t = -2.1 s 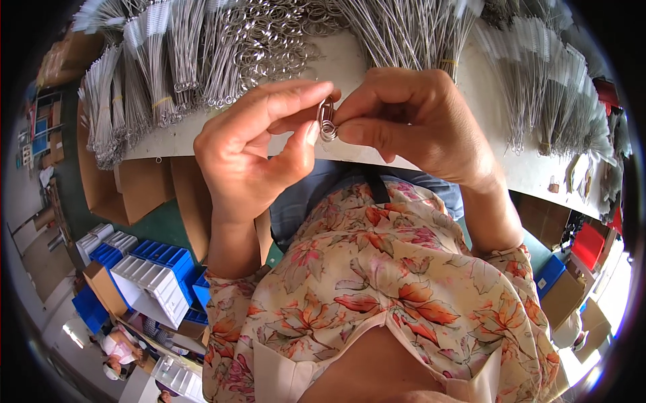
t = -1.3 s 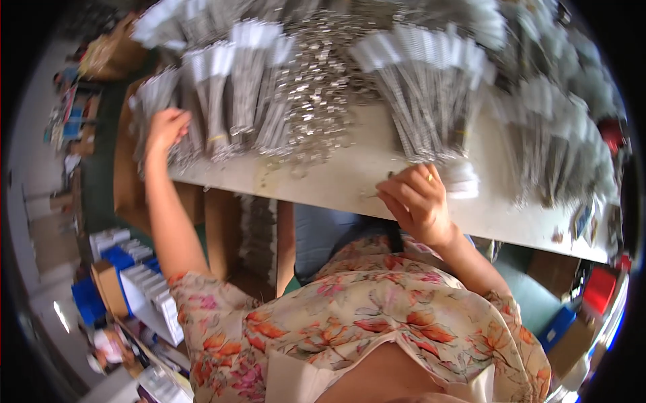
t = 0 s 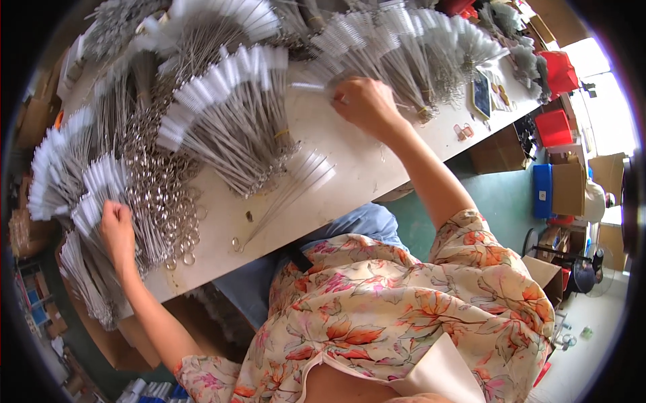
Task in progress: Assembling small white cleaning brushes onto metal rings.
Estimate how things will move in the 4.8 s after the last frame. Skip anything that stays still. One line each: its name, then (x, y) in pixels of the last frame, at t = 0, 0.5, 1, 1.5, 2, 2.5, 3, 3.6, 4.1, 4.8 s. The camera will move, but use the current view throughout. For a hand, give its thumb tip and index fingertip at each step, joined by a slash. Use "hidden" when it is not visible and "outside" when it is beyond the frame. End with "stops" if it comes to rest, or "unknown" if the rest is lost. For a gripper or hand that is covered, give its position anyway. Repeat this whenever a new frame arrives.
white brush set on a metal ring: (288, 194) (288, 194) (288, 194) (288, 194) (288, 194) (288, 194) (288, 194) (273, 207) (236, 264) (251, 257)
bunch of small white cleaning brushes: (325, 89) (392, 22) (455, 46) (437, 16) (281, 126) (364, 163) (306, 223) (359, 183) (289, 245) (252, 243)
left hand: (120, 206)/(120, 211) (76, 213)/(73, 199) (106, 245)/(116, 234) (191, 192)/(195, 171) (270, 190)/(263, 182) (311, 212)/(315, 201) (304, 231)/(293, 212) (236, 243)/(229, 246) (224, 260)/(227, 249) (233, 247)/(214, 225)
right hand: (339, 100)/(341, 98) (396, 31)/(390, 27) (445, 45)/(450, 48) (449, 20)/(436, 13) (303, 141)/(277, 148) (358, 146)/(346, 148) (315, 221)/(316, 220) (323, 200)/(322, 198) (274, 256)/(272, 252) (241, 233)/(241, 215)

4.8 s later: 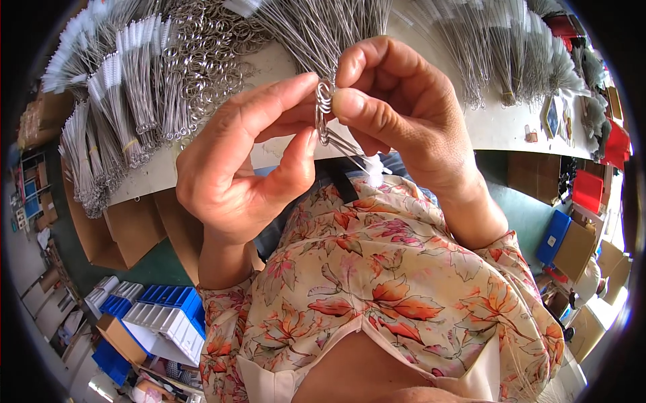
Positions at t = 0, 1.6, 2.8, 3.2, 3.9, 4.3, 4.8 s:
white brush set on a metal ring: (335, 139) (301, 158) (193, 211) (188, 176) hidden hidden hidden
bunch of small white cleaning brushes: (341, 121) (310, 162) (195, 209) (189, 175) hidden hidden hidden
left hand: (304, 121)/(299, 76) (269, 132)/(284, 119) (215, 205)/(215, 205) (203, 171)/(194, 170) (29, 140)/(33, 133) unknown
right hand: (340, 97)/(340, 81) (311, 136)/(309, 137) (313, 157)/(310, 157) (313, 156)/(309, 154) (361, 102)/(362, 100) (414, 62)/(414, 57) outside

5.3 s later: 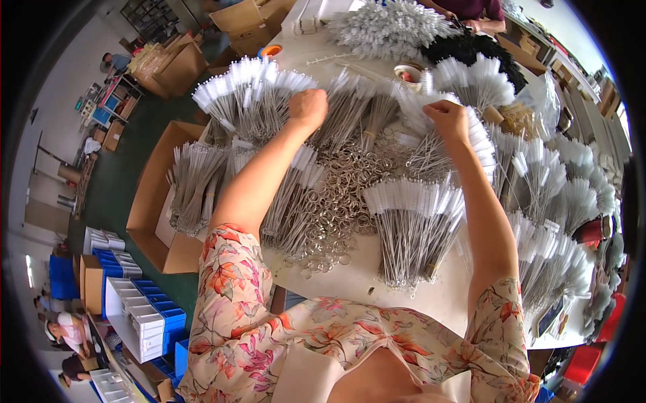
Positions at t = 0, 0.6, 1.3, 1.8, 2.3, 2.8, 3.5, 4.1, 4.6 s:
bunch of long white cleaning brushes: (428, 101) (498, 132) (514, 157) (545, 143) (540, 170) (578, 151) (411, 287) (428, 297) (471, 297)
left hand: (321, 99)/(317, 102) (276, 57)/(274, 59) (244, 108)/(237, 109) (234, 106)/(227, 106) (259, 73)/(260, 65) (357, 151)/(368, 162) (423, 275)/(426, 272) (402, 316)/(418, 260) (350, 247)/(346, 239)
right hand: (425, 110)/(429, 107) (509, 126)/(500, 124) (512, 177)/(511, 173) (539, 157)/(539, 157) (532, 186)/(538, 185) (582, 157)/(575, 154) (448, 242)/(433, 238) (391, 287)/(388, 282) (418, 304)/(417, 301)

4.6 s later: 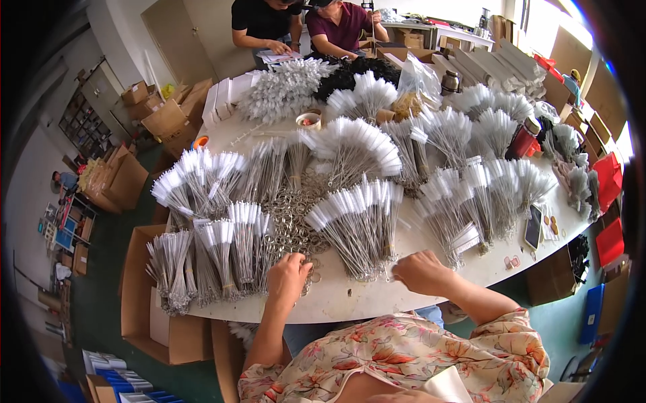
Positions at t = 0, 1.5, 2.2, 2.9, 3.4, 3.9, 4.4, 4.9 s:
bunch of long white cleaning brushes: (436, 252) (399, 256) (320, 247) (313, 250) (310, 268) (380, 289) (370, 294) (370, 294)
metal split ring: (306, 266) (332, 269) (308, 251) (307, 258) (303, 263) (335, 310) stops
left hand: (316, 267)/(310, 262) (327, 269)/(332, 260) (307, 259)/(302, 239) (303, 261)/(301, 243) (300, 269)/(303, 253) (177, 260)/(176, 260) (197, 265)/(196, 270) (193, 269)/(193, 268)
right hand: (395, 283)/(393, 282) (349, 283)/(339, 281) (323, 250)/(319, 256) (317, 252)/(315, 254) (319, 274)/(321, 275) (350, 309)/(344, 308) (351, 272)/(349, 267) (347, 221)/(351, 216)

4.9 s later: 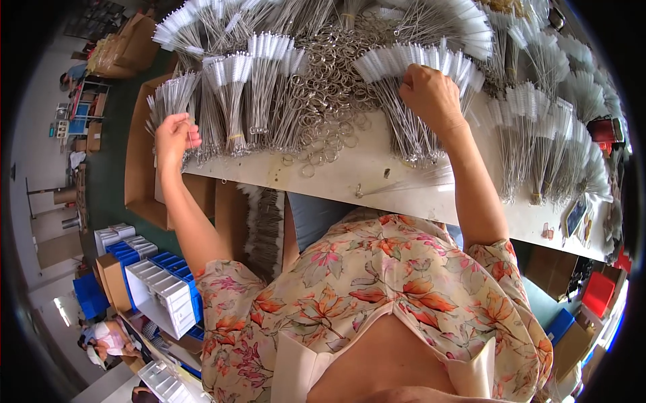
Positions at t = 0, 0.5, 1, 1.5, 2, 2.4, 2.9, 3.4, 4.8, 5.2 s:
bunch of long white cleaning brushes: (409, 181) (409, 181) (409, 181) (409, 181) (409, 181) (409, 181) (409, 181) (409, 181) (369, 156) (385, 156)
metal split ring: (358, 191) (358, 191) (358, 191) (358, 191) (358, 191) (358, 191) (358, 191) (358, 191) (380, 156) (390, 144)
bunch of small white cleaning brushes: (412, 73) (421, 57) (488, 131) (579, 131) (606, 147) (494, 71) (403, 167) (399, 130) (387, 171) (401, 132)
left hand: (192, 120)/(193, 119) (281, 90)/(275, 90) (254, 41)/(255, 43) (234, 78)/(244, 70) (274, 74)/(291, 73) (452, 104)/(460, 90) (414, 135)/(422, 129) (408, 183)/(415, 91) (365, 153)/(381, 140) (374, 147)/(381, 112)
right hand: (407, 85)/(413, 81) (424, 76)/(428, 77) (487, 146)/(490, 148) (578, 135)/(572, 129) (598, 144)/(599, 149) (503, 81)/(481, 66) (440, 90)/(422, 88) (404, 134)/(397, 140) (395, 173)/(388, 172) (415, 142)/(396, 135)

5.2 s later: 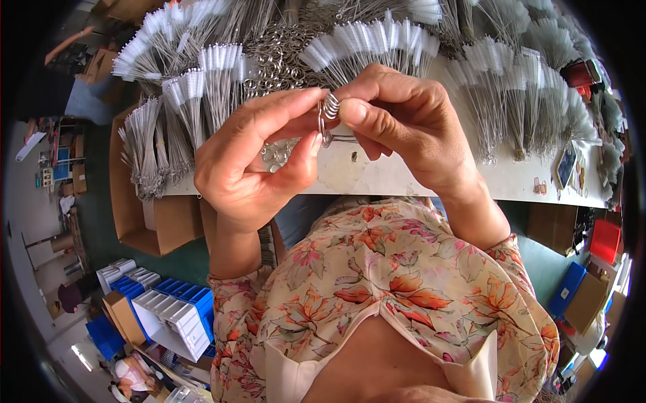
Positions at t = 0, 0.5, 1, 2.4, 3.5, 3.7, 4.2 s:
bunch of long white cleaning brushes: (338, 138) (312, 126) (302, 117) (271, 104) (349, 78) (340, 74) (330, 67)
metal split ring: (322, 121) (265, 96) (256, 87) (230, 89) (282, 135) (267, 138) (249, 141)
bunch of small white cleaning brushes: (333, 107) (292, 113) (287, 119) (247, 109) (281, 136) (266, 139) (247, 144)
left hand: (312, 129)/(307, 92) (260, 100)/(262, 55) (240, 103)/(247, 67) (230, 88)/(231, 75) (203, 190)/(206, 193) (182, 200)/(193, 202) (158, 217)/(177, 208)
right hand: (347, 112)/(331, 112) (306, 108)/(304, 100) (294, 92)/(293, 75) (264, 84)/(262, 80) (348, 100)/(321, 66) (342, 109)/(322, 66) (329, 101)/(318, 71)

